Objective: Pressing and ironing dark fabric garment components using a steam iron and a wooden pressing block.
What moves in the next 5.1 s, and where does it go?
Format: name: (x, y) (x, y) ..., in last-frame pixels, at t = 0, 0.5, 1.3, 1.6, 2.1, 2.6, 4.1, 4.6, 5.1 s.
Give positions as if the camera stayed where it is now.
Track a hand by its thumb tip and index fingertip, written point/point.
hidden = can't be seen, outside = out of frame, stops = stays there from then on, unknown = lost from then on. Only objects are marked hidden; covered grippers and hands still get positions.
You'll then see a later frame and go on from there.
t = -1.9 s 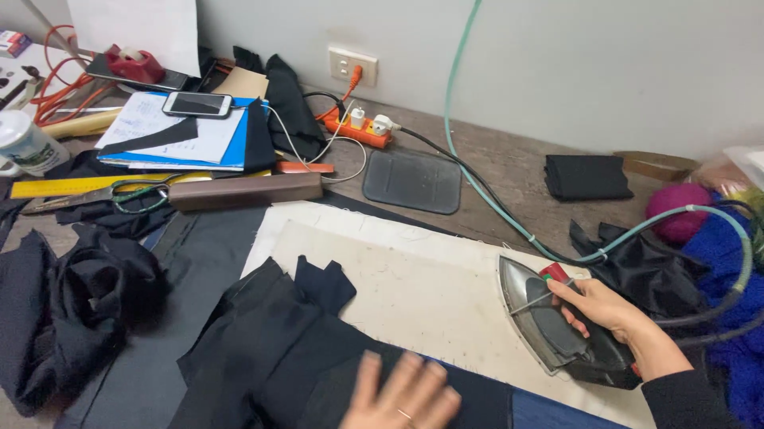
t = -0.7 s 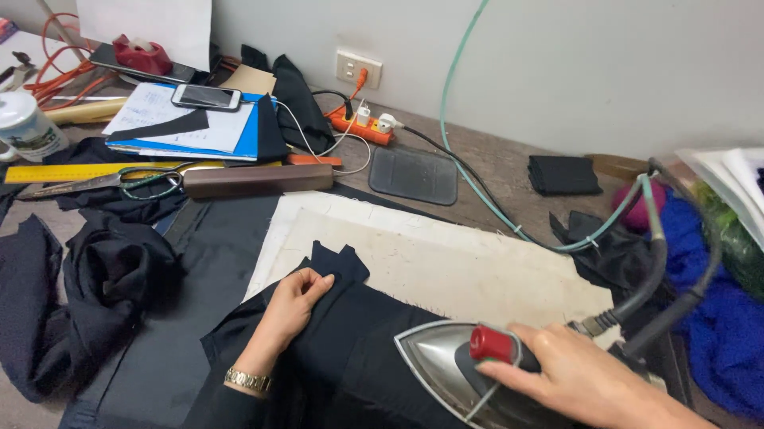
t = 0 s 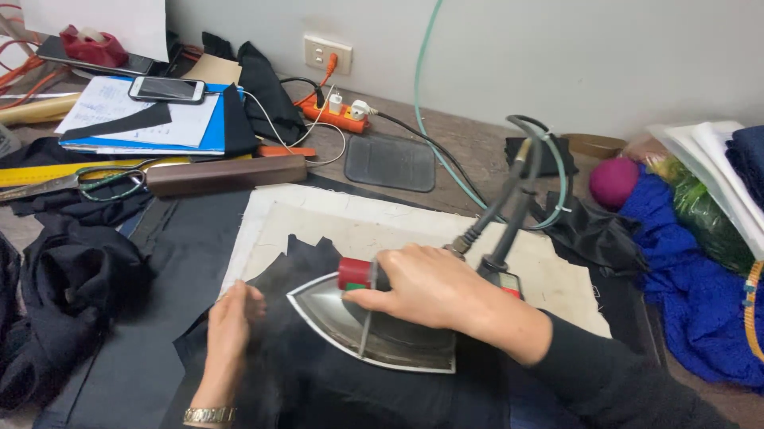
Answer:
steam iron: (394, 319) (504, 302) (413, 188) stops
dark fabric garment panel: (334, 369) (315, 338) (315, 338) (315, 338) (354, 367) (321, 369) (462, 242) (420, 327) (420, 327)
left hand: (238, 281)/(259, 300) (264, 291)/(278, 310) (216, 340)/(236, 349) (247, 301)/(265, 295) (289, 257)/(295, 253) unknown
right hand: (346, 297)/(401, 287) (468, 253)/(503, 266) (394, 166)/(412, 163) (414, 178)/(424, 161) (507, 336)/(495, 330) (311, 299)/(290, 295) outside outside outside

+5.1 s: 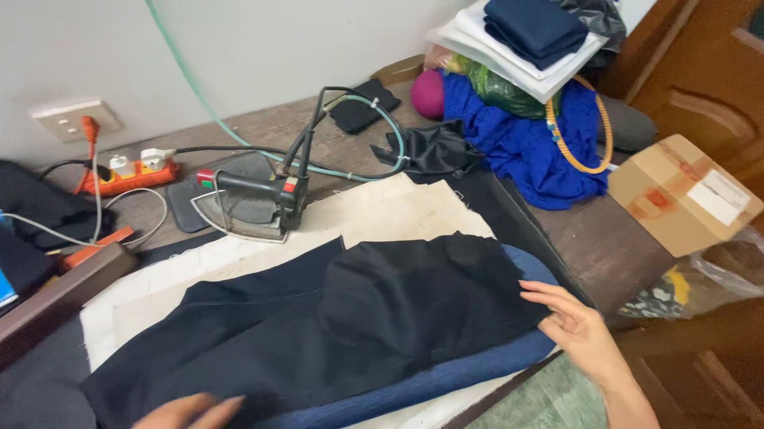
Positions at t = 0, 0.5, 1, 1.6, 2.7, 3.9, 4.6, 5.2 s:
dark fabric garment panel: (328, 328) (330, 326) (328, 326) (310, 321) (326, 318) (309, 330) (298, 340) (298, 340)
left hand: (240, 400)/(232, 421) (342, 293)/(333, 270) (431, 366)/(429, 335) (383, 294)/(371, 303) (417, 372)/(437, 346) outside/(131, 421) (425, 349)/(406, 298) (384, 359)/(345, 308)
right hand: (540, 321)/(520, 299) (522, 275)/(495, 264) (526, 276)/(497, 263) (493, 230)/(488, 244) (521, 277)/(497, 263) (428, 334)/(414, 287) (415, 340)/(404, 294) (509, 266)/(502, 240)

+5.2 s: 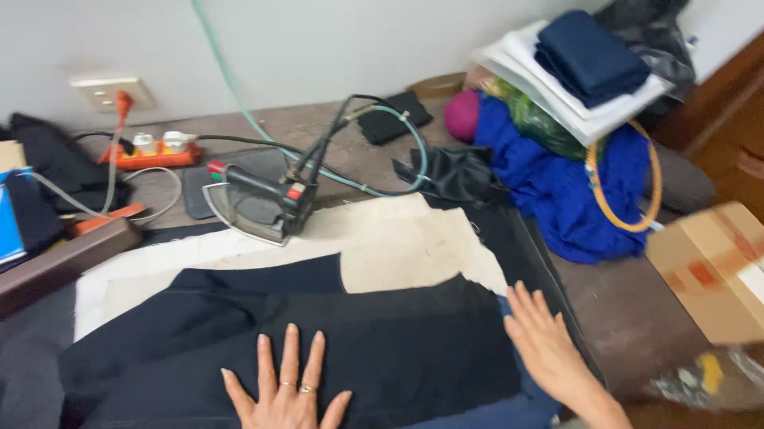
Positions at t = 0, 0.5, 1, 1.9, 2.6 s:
steam iron: (259, 205) (250, 205) (263, 204) (549, 353) (390, 365)
left hand: (352, 395)/(320, 334) (322, 348)/(316, 337) (329, 344)/(321, 340) (356, 393)/(320, 337) (259, 380)/(252, 337)
right hand: (510, 321)/(509, 288) (265, 200)/(264, 178) (233, 182)/(263, 187) (536, 318)/(550, 333) (329, 353)/(404, 339)

